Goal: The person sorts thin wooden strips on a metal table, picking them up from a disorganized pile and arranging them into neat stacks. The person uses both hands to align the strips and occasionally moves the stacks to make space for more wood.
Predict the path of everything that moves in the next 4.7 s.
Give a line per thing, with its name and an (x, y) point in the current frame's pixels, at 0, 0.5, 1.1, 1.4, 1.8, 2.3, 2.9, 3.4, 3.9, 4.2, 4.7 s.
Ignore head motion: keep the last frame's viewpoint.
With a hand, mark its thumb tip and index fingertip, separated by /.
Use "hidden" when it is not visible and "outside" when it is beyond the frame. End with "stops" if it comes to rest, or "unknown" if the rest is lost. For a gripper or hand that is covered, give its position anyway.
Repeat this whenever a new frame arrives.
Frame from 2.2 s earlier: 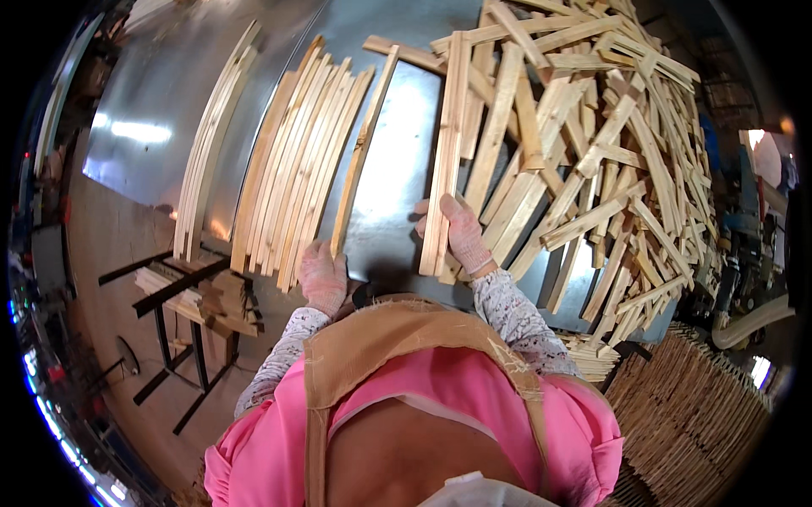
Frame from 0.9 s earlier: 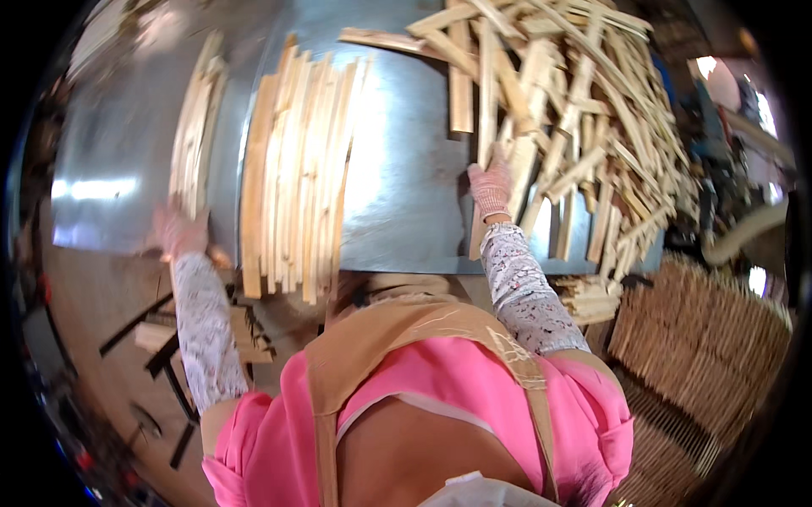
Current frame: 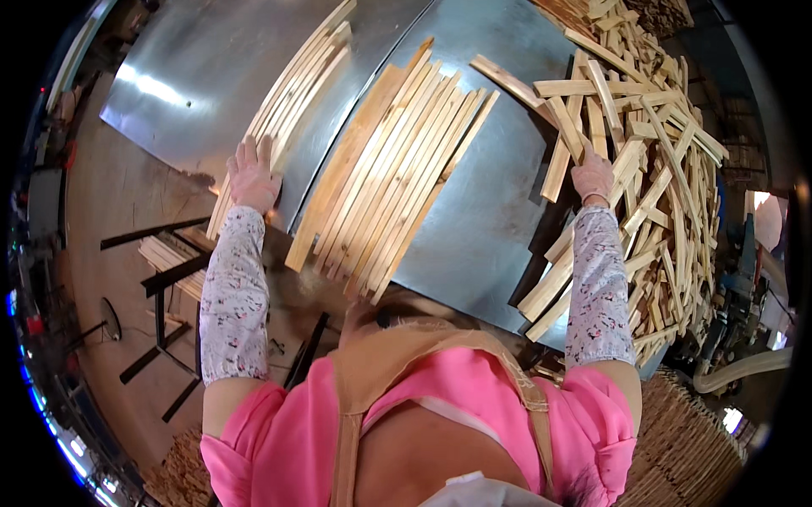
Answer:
wide stack of wooden strips: (384, 175) (384, 175) (384, 175) (384, 175) (393, 184) (403, 187) (420, 167) stops
tan wooden strip: (563, 124) (422, 144) (303, 125) (301, 129) (301, 129) hidden hidden hidden hidden hidden hidden
flat wooden strip: (567, 133) (567, 133) (546, 109) (534, 148) (441, 181) (436, 140) stops
long pale wooden strip: (596, 87) (596, 87) (596, 87) (536, 210) (441, 202) (444, 204) (444, 204) hidden hidden hidden hidden
long pale wooden strip: hidden hidden hidden hidden (555, 231) (572, 221) (539, 210) (515, 169) stops
broad knotty wooden strip: hidden hidden hidden hidden hidden hidden (550, 101) (544, 117) (549, 127) (508, 154) (455, 167)
brownish wooden strip: (518, 89) (518, 89) (518, 89) (518, 89) (518, 89) (518, 89) (518, 89) (531, 110) (599, 99) (613, 130) (621, 138)
left hand: (277, 176)/(260, 138) (388, 159)/(389, 130) (248, 217)/(241, 200) (272, 208)/(260, 183) (350, 175)/(336, 149) (363, 174)/(347, 143) (497, 265)/(482, 252) (547, 182)/(521, 137) (543, 188)/(543, 174) (501, 226)/(497, 221) (414, 270)/(403, 237)
right hand: (581, 168)/(589, 144) (450, 125)/(436, 105) (524, 117)/(522, 121) (518, 228)/(533, 221) (428, 215)/(450, 217) (546, 244)/(574, 234) (567, 149)/(577, 126) (562, 156)/(568, 143) (605, 131)/(612, 137) (630, 124)/(631, 129) (631, 135)/(641, 123)

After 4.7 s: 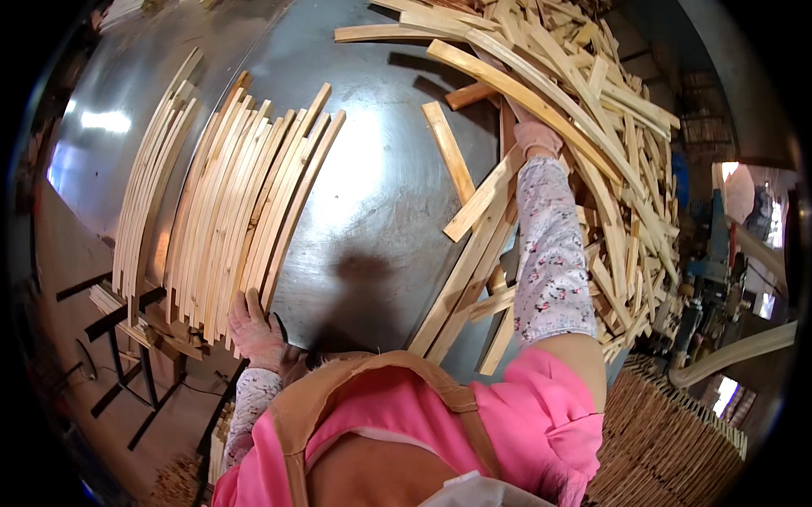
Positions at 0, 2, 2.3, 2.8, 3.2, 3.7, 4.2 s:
wide stack of wooden strips: (232, 213) (232, 213) (232, 213) (232, 213) (232, 213) (232, 213) (247, 258)
pair of yellowish wooden strips: hidden (394, 114) (345, 205) (296, 221) (289, 248) (289, 248) hidden
pair of pale wooden strips: hidden (429, 227) (443, 169) (330, 247) (230, 253) (148, 227) hidden
left hand: (270, 318)/(248, 289) (367, 173)/(362, 147) (314, 302)/(328, 276) (278, 325)/(254, 301) (232, 260)/(220, 246) (159, 228)/(151, 202) (215, 206)/(201, 172)
right hand: (519, 119)/(533, 103) (420, 267)/(448, 238) (430, 181)/(449, 165) (313, 280)/(315, 268) (307, 242)/(301, 204) (315, 218)/(339, 209) (312, 217)/(336, 187)

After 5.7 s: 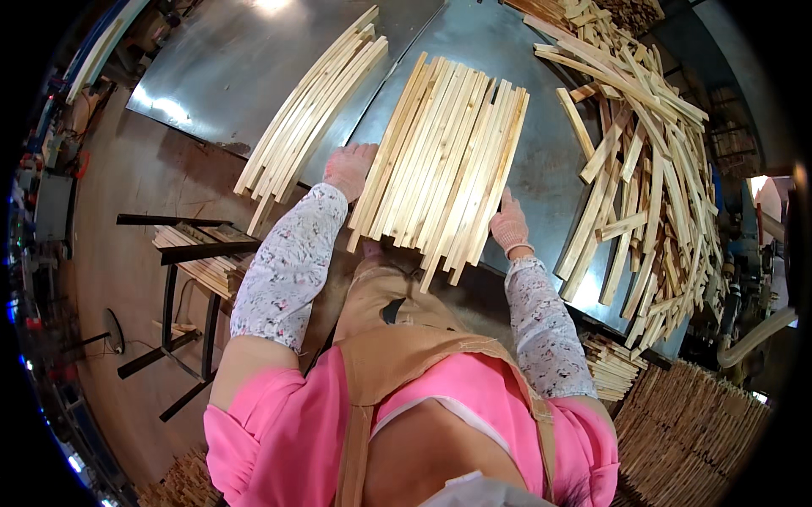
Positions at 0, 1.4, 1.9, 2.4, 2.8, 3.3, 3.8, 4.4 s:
wide stack of wooden strips: (441, 162) (419, 135) (418, 148) stops
narrow stack of wooden strips: (304, 112) (304, 112) (304, 112) (304, 112) (304, 112) (311, 112) (309, 92) (283, 118)
smooth wooden strip: hidden (470, 111) (536, 183) (529, 151) stops
thin wooden strip: hidden hidden hidden (385, 130) (372, 79) (294, 105) (298, 94) hidden
pale knotty wooden strip: hidden hidden hidden hidden hidden hidden (331, 96) (221, 157)
left hand: (372, 166)/(373, 149) (427, 57)/(428, 46) (428, 58)/(423, 51) outside (316, 86)/(317, 70) (282, 135)/(276, 133) (321, 150)/(297, 128) (227, 195)/(232, 194)
right hand: (492, 203)/(503, 185) (440, 126)/(440, 125) (537, 155)/(568, 155) (376, 96)/(393, 101) (351, 83)/(347, 73) (320, 119)/(350, 123) (362, 31)/(373, 36) (396, 87)/(394, 79)

